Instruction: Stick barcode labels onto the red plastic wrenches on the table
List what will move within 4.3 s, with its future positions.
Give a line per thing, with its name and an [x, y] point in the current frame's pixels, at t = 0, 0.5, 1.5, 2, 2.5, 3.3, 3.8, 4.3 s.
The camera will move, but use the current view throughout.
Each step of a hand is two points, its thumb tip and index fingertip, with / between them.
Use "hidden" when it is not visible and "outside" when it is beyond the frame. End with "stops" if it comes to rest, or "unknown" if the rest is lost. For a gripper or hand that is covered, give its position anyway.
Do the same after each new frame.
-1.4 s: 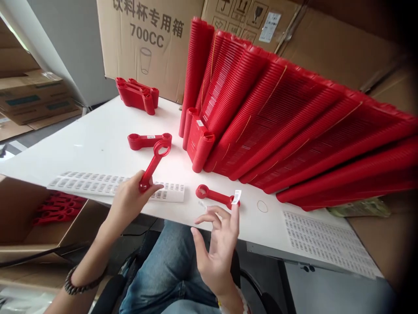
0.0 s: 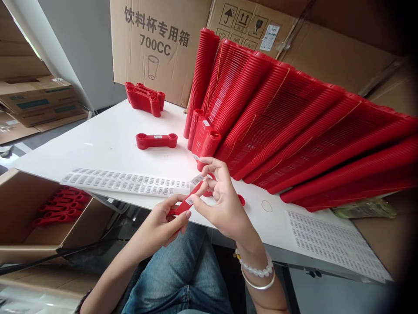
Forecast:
bunch of red plastic wrenches: [188, 201] [188, 202] [195, 206] [186, 193] [184, 192] [186, 192] [192, 195] [177, 188]
left hand: [196, 213]/[194, 204] [197, 210]/[195, 203] [192, 223]/[195, 229] [192, 206]/[193, 208] [193, 206]/[191, 207] [192, 207]/[191, 208] [195, 214]/[196, 221] [188, 198]/[192, 204]
right hand: [192, 196]/[198, 161] [196, 194]/[194, 167] [219, 179]/[248, 158] [201, 187]/[215, 167] [195, 184]/[208, 174] [217, 173]/[234, 150] [215, 167]/[232, 141] [195, 183]/[196, 187]

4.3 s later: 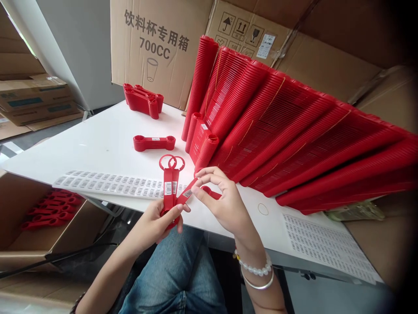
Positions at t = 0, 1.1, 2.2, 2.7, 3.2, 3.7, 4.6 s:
bunch of red plastic wrenches: [175, 191] [175, 190] [192, 207] [193, 218] [155, 143] [153, 142] [152, 144]
left hand: [186, 202]/[189, 208] [186, 204]/[189, 206] [190, 230]/[194, 230] [198, 235]/[198, 234] [159, 148]/[159, 145] [154, 139]/[153, 140] [155, 143]/[153, 144]
right hand: [193, 186]/[194, 191] [191, 184]/[192, 176] [211, 177]/[208, 175] [210, 172]/[203, 194] [232, 191]/[226, 186] [249, 216]/[242, 216] [234, 215]/[228, 218]

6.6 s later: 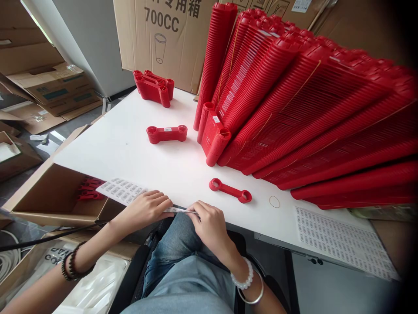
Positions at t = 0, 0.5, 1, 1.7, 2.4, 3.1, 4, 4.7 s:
long strip of barcode labels: [145, 199] [177, 207] [179, 204] [182, 205] [181, 203] [185, 202] [190, 198] [191, 198]
left hand: [173, 212]/[167, 208] [157, 200]/[175, 198] [167, 214]/[162, 193] [187, 203]/[180, 210] [189, 200]/[187, 205] [191, 202]/[188, 206] [198, 201]/[195, 196] [188, 201]/[189, 186]
right hand: [188, 211]/[189, 214] [212, 208]/[215, 216] [225, 206]/[225, 212] [209, 206]/[211, 203] [206, 206]/[211, 206] [213, 210]/[219, 209] [197, 195]/[197, 193] [205, 193]/[202, 192]

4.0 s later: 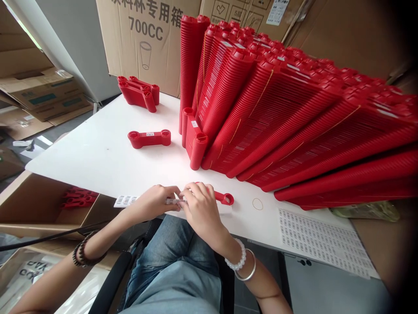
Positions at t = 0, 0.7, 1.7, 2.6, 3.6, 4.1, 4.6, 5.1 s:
bunch of red plastic wrenches: [214, 194] [214, 194] [214, 194] [214, 194] [219, 203] [208, 198] [205, 196] [201, 200]
long strip of barcode labels: [168, 203] [169, 203] [167, 205] [177, 194] stops
left hand: [180, 206]/[178, 200] [170, 206]/[171, 190] [171, 204]/[175, 190] [203, 197]/[207, 186] [203, 202]/[204, 196] [202, 206]/[202, 196] stops
right hand: [179, 199]/[179, 197] [185, 197]/[181, 197] [188, 212]/[188, 177] [236, 202]/[259, 181] [236, 190]/[253, 174] [227, 191]/[254, 168] [210, 193]/[226, 168] [211, 192]/[215, 170]

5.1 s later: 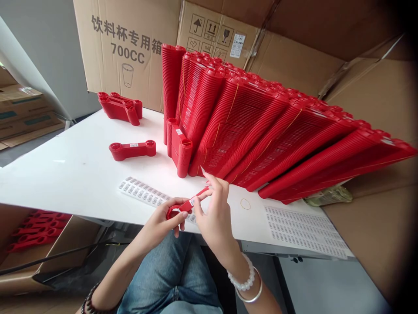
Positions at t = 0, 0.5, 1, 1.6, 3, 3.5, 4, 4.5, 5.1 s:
bunch of red plastic wrenches: [191, 203] [191, 202] [189, 211] [173, 204] [173, 202] [172, 207] [175, 207] [178, 210] [179, 212]
left hand: [191, 209]/[192, 203] [186, 212]/[186, 205] [187, 228]/[189, 223] [181, 213]/[181, 224] [179, 216]/[177, 225] [180, 217]/[177, 228] [182, 218]/[178, 228] [184, 217]/[181, 230] [185, 217]/[183, 232]
right hand: [200, 196]/[202, 171] [217, 183]/[228, 166] [205, 184]/[210, 159] [186, 200]/[191, 172] [200, 179]/[210, 155] [189, 196]/[175, 177] [195, 201]/[175, 184] [197, 213]/[184, 201] [199, 217]/[195, 211]

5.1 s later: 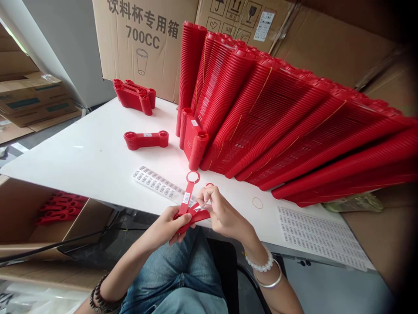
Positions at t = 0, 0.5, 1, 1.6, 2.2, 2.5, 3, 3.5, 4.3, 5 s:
bunch of red plastic wrenches: [193, 206] [191, 202] [190, 202] [189, 201] [188, 202] [189, 200] [185, 199] [182, 199] [182, 200] [178, 193]
left hand: [197, 211]/[193, 225] [192, 208]/[190, 221] [193, 207]/[191, 219] [193, 208]/[191, 219] [192, 209]/[190, 218] [193, 209]/[190, 218] [187, 210]/[185, 218] [185, 210]/[183, 217] [185, 215]/[180, 225] [179, 202]/[181, 209]
right hand: [210, 212]/[208, 205] [213, 195]/[218, 188] [200, 198]/[199, 176] [199, 200]/[194, 178] [197, 199]/[193, 178] [196, 198]/[193, 173] [197, 186]/[209, 163] [186, 189]/[204, 163] [193, 188]/[209, 166] [200, 188]/[201, 196]

